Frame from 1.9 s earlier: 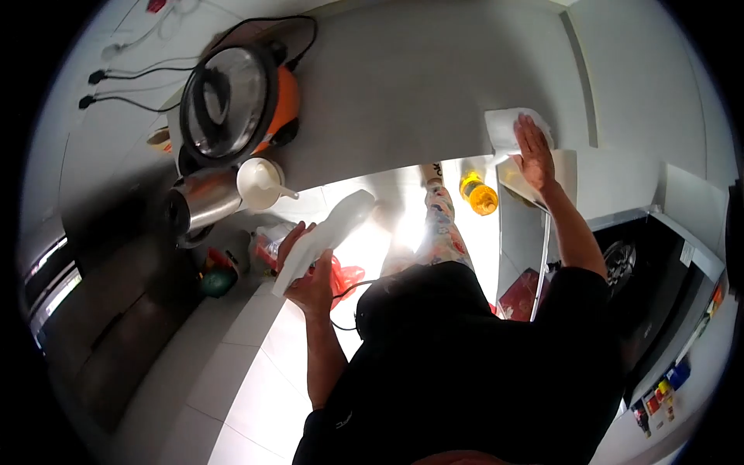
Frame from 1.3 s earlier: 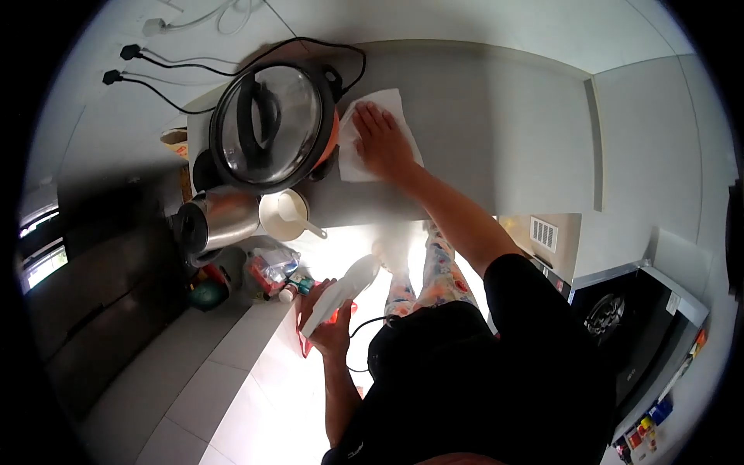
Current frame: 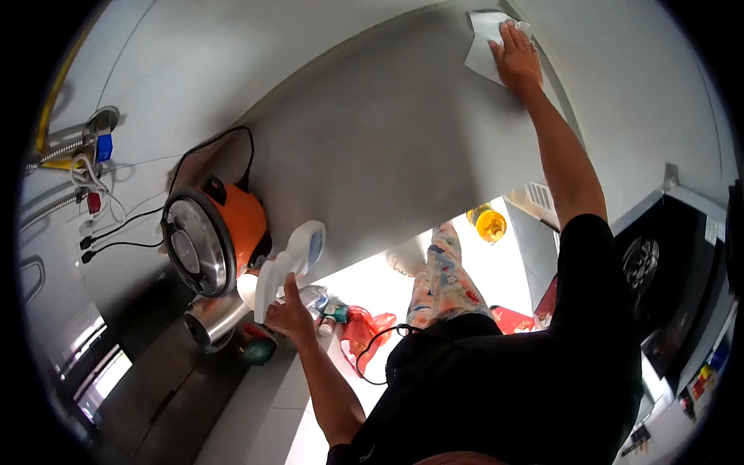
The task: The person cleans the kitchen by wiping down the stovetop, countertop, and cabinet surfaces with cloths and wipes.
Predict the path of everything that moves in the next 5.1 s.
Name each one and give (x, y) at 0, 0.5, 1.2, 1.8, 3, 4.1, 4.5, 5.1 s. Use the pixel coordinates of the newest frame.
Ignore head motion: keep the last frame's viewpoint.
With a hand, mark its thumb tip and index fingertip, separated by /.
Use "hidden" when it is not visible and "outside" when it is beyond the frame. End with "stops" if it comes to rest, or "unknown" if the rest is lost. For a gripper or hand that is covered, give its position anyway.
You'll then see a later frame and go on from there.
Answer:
white cleaning wipe: (493, 46) (539, 130) (428, 30) (464, 2) (401, 42) (309, 127) (426, 35) (555, 122)
white spray bottle with blue label: (292, 263) (284, 254) (288, 258) (286, 259) (283, 258) (279, 254) (285, 250) (286, 252)
left hand: (282, 273)/(267, 273) (274, 265)/(263, 266) (278, 277)/(269, 281) (281, 274)/(273, 275) (277, 271)/(275, 276) (278, 269)/(268, 272) (284, 266)/(264, 271) (302, 304)/(262, 294)
right hand: (495, 45)/(504, 25) (537, 129)/(554, 109) (422, 28)/(442, 15) outside/(471, 1) (400, 23)/(412, 24) (324, 139)/(315, 115) (428, 48)/(430, 25) (550, 139)/(559, 119)

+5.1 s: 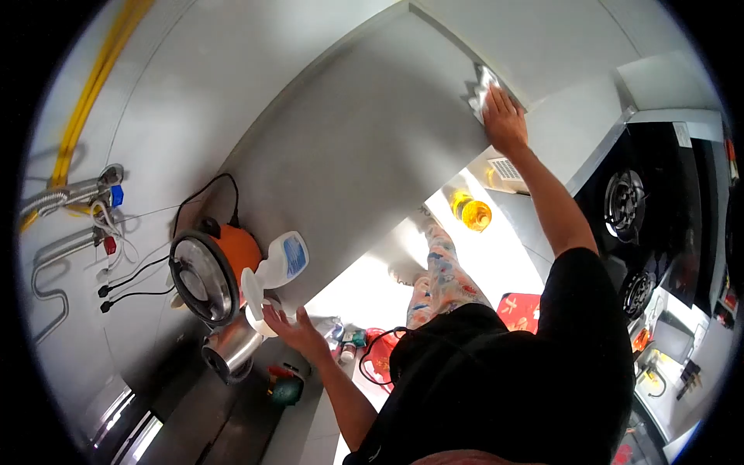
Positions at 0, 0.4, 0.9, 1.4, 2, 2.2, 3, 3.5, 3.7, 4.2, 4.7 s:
white cleaning wipe: (485, 93) (439, 77) (384, 169) (517, 125) (544, 249) (563, 298) (523, 309) (446, 233) (425, 200) (491, 135) (350, 262)
left hand: (299, 309)/(263, 307) (309, 334)/(284, 329) (307, 325)/(285, 318) (315, 328)/(298, 321) (303, 355)/(300, 343) (318, 346)/(320, 331) (390, 304)/(381, 288) (391, 224)/(387, 196) (386, 222)/(387, 193) (388, 224)/(389, 193) (376, 222)/(390, 196)
right hand: (486, 109)/(488, 89) (436, 100)/(440, 80) (399, 184)/(391, 162) (523, 150)/(525, 128) (547, 257)/(541, 250) (571, 310)/(569, 289) (532, 314)/(525, 305) (454, 237)/(441, 234) (430, 208)/(428, 203) (500, 138)/(492, 141) (352, 269)/(355, 265)

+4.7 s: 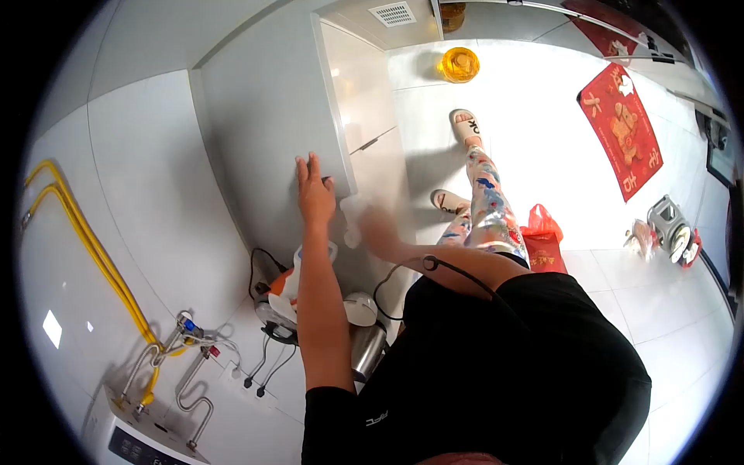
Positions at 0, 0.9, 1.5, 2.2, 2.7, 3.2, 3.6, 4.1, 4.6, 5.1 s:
white cleaning wipe: (355, 219) (410, 87) outside outside outside outside outside outside outside outside
left hand: (327, 177)/(311, 153) (326, 182)/(308, 157) (331, 175)/(308, 152) (323, 155)/(298, 137) (287, 38)/(267, 39) (285, 37)/(266, 45) (284, 32)/(265, 43) (285, 33)/(264, 37) stops
right hand: (361, 222)/(363, 217) (405, 96)/(405, 90) (315, 7)/outside outside outside outside unknown

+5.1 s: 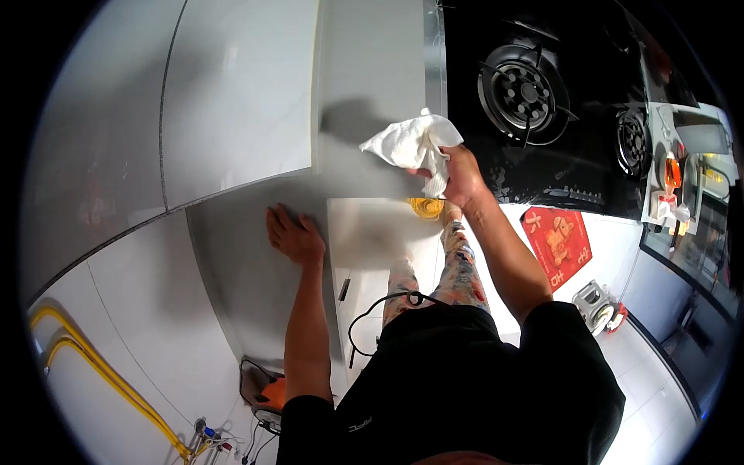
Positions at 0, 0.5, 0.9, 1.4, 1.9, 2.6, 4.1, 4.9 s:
white cleaning wipe: (416, 144) (417, 137) (388, 41) (336, 94) (409, 146) (183, 74) hidden hidden
right hand: (437, 141)/(425, 134) (416, 161)/(416, 137) (386, 55)/(387, 35) (349, 113)/(338, 91) (422, 159)/(411, 138) (203, 128)/(215, 60) outside unknown

